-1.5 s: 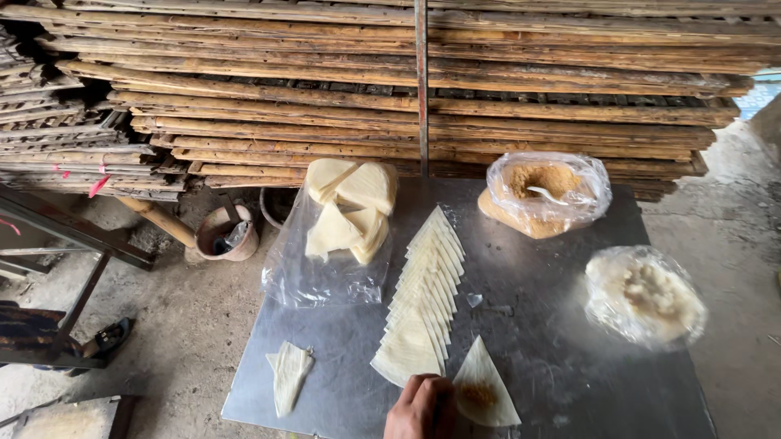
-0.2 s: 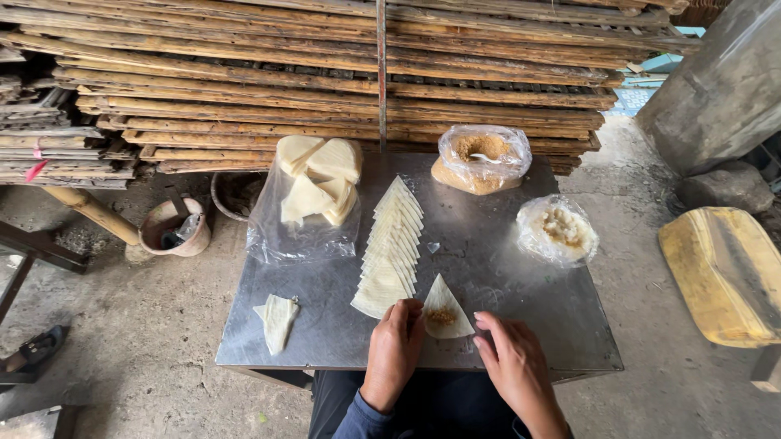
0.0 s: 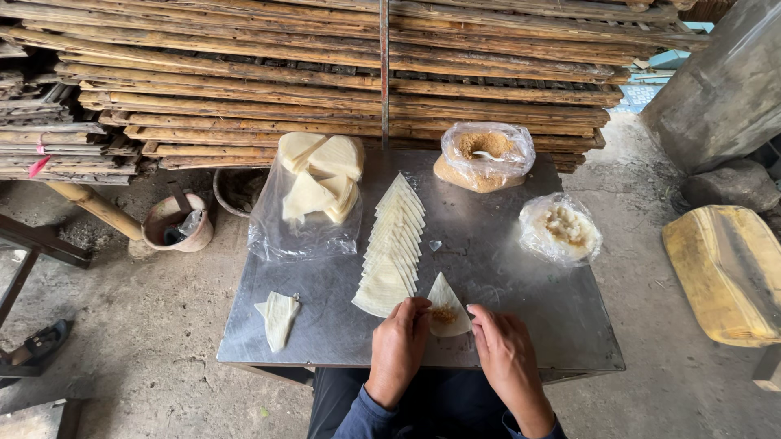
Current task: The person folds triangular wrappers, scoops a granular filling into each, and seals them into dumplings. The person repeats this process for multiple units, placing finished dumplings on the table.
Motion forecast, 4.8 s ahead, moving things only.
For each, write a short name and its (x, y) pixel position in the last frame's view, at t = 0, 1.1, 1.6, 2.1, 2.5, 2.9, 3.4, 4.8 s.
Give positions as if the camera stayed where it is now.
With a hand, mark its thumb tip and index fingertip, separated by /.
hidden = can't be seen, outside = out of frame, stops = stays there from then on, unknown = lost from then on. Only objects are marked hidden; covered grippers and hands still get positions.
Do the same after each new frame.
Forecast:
triangular pastry wrapper: (445, 311) (448, 311) (447, 304) (443, 297) stops
left hand: (423, 317)/(422, 304) (433, 316)/(435, 294) (440, 319)/(437, 306) (440, 323)/(438, 309) (443, 333)/(438, 311) (443, 340)/(439, 310) (443, 342)/(438, 310) (438, 298)/(436, 290)
right hand: (474, 327)/(473, 305) (472, 325)/(470, 303) (465, 317)/(468, 296) (454, 326)/(454, 307) (454, 336)/(449, 313) (460, 328)/(449, 312) (457, 328)/(448, 311) (456, 299)/(455, 288)

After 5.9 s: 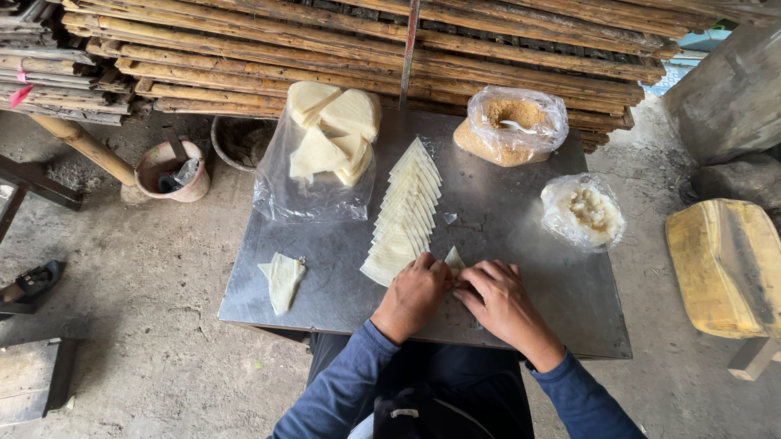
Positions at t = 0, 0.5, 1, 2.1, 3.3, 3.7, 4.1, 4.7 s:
triangular pastry wrapper: (455, 268) (454, 266) (454, 265) (451, 262) (450, 256) (448, 246) (453, 243) (461, 261)
left hand: (445, 284)/(443, 277) (443, 280)/(439, 274) (450, 278)/(445, 274) (444, 273)/(440, 266) (437, 263)/(444, 251) (406, 263)/(409, 251) (387, 285)/(390, 273) (370, 275)/(369, 266)
right hand: (459, 292)/(462, 281) (456, 290)/(461, 276) (456, 285)/(460, 278) (455, 275)/(455, 269) (456, 275)/(455, 257) (432, 266)/(455, 221) (463, 254)/(460, 231) (470, 271)/(465, 263)

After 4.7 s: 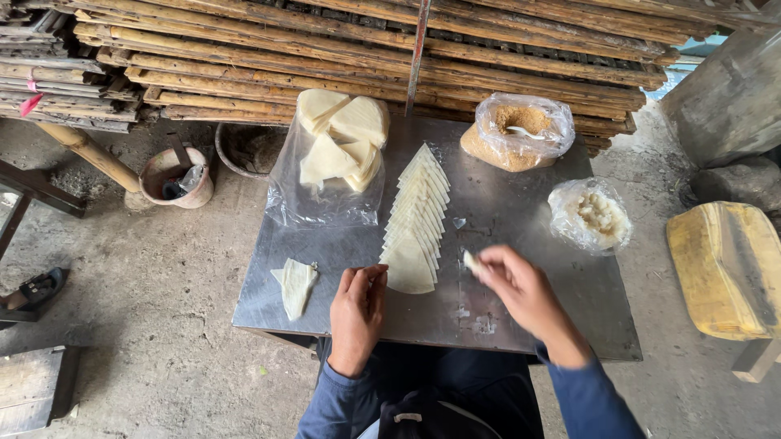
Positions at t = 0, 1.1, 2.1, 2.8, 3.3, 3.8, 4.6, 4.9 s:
triangular pastry wrapper: (408, 266) (408, 266) (498, 229) (457, 281) (459, 293) stops
white plastic spoon: (520, 130) (520, 130) (520, 130) (520, 130) (521, 132) (515, 121) (537, 132) (547, 130)
left hand: (384, 278)/(382, 268) (386, 271)/(377, 271) (404, 264)/(401, 256) (433, 287)/(431, 280) (434, 292)/(430, 285) stops
right hand: (483, 273)/(477, 265) (451, 405)/(442, 388) (498, 222)/(499, 211) (454, 308)/(459, 289) (532, 146)/(529, 133) (538, 142)/(521, 126) (563, 134)/(553, 133) (572, 132)/(563, 129)

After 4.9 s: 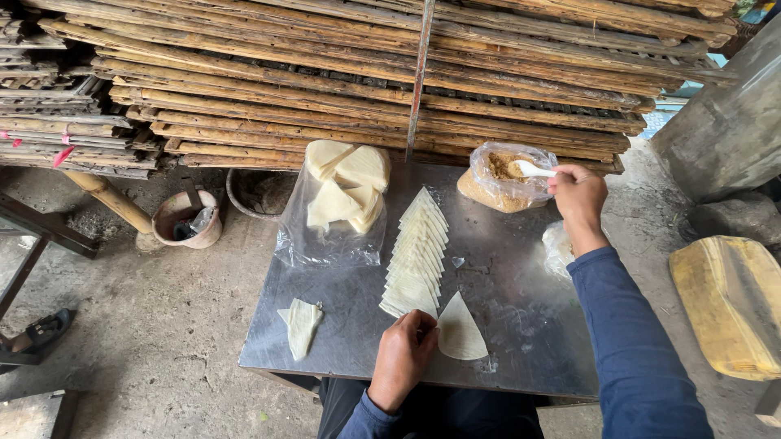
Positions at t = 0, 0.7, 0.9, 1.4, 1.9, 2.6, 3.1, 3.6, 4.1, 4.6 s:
white plastic spoon: (537, 171) (533, 177) (530, 206) (479, 331) (467, 334) (543, 175) (514, 175) stops
left hand: (437, 331)/(431, 324) (435, 333)/(429, 324) (432, 334)/(428, 325) (429, 332)/(424, 323) (428, 333)/(423, 322) (429, 331)/(425, 322) (431, 334)/(426, 325) (429, 338)/(429, 327) (441, 342)/(441, 336) (445, 346)/(443, 337)
right hand: (561, 173)/(552, 170) (561, 185)/(557, 181) (560, 218)/(555, 212) (513, 341)/(504, 330) (505, 352)/(499, 340) (567, 189)/(566, 184) (531, 213)/(530, 181) (488, 361)/(487, 345) (488, 347)/(486, 337) (471, 347)/(472, 333)

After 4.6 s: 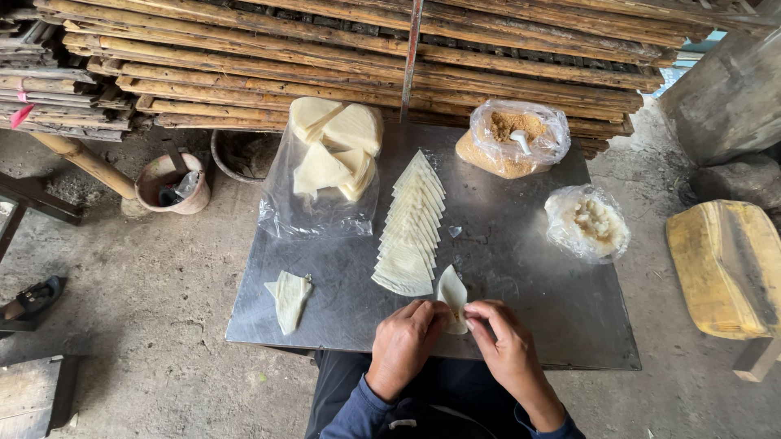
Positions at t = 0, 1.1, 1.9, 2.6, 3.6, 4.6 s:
triangular pastry wrapper: (453, 301) (453, 291) (452, 286) (452, 283) (452, 278) (449, 277)
left hand: (443, 320)/(441, 311) (444, 324)/(448, 307) (446, 297)/(444, 292) (445, 308)/(447, 297) (445, 294)/(443, 286) (443, 286)/(437, 280)
right hand: (469, 320)/(471, 306) (458, 331)/(458, 311) (462, 303)/(462, 293) (456, 311)/(458, 302) (452, 306)/(455, 296) (453, 296)/(453, 284)

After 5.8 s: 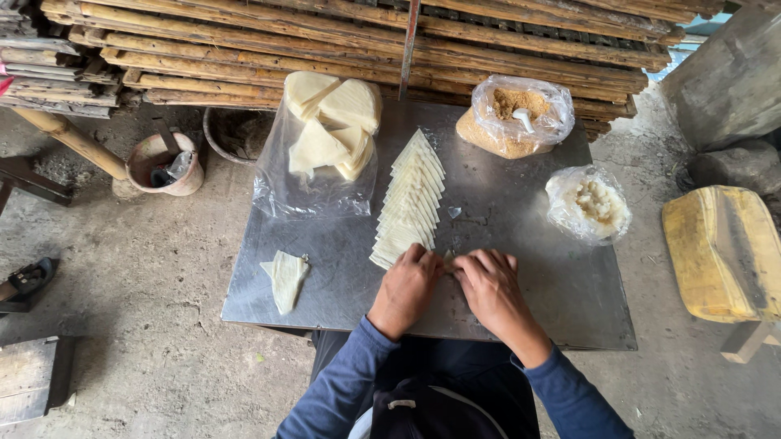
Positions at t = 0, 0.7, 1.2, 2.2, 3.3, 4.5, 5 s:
triangular pastry wrapper: (448, 263) (448, 258) (446, 287) hidden hidden hidden hidden
triangular pastry wrapper: (399, 244) (399, 244) (399, 244) (399, 244) (508, 220) (448, 284) (448, 284)
left hand: (441, 268)/(437, 261) (405, 270)/(408, 251) (380, 257)/(369, 244) (384, 251)/(375, 249) (404, 255)/(402, 243) (423, 289)/(417, 270) (426, 287)/(417, 271)
right hand: (458, 275)/(457, 265) (441, 274)/(454, 230) (459, 294)/(456, 289) (441, 383)/(434, 376) (507, 212)/(506, 207) (525, 147)/(528, 128) (540, 119)/(540, 113)

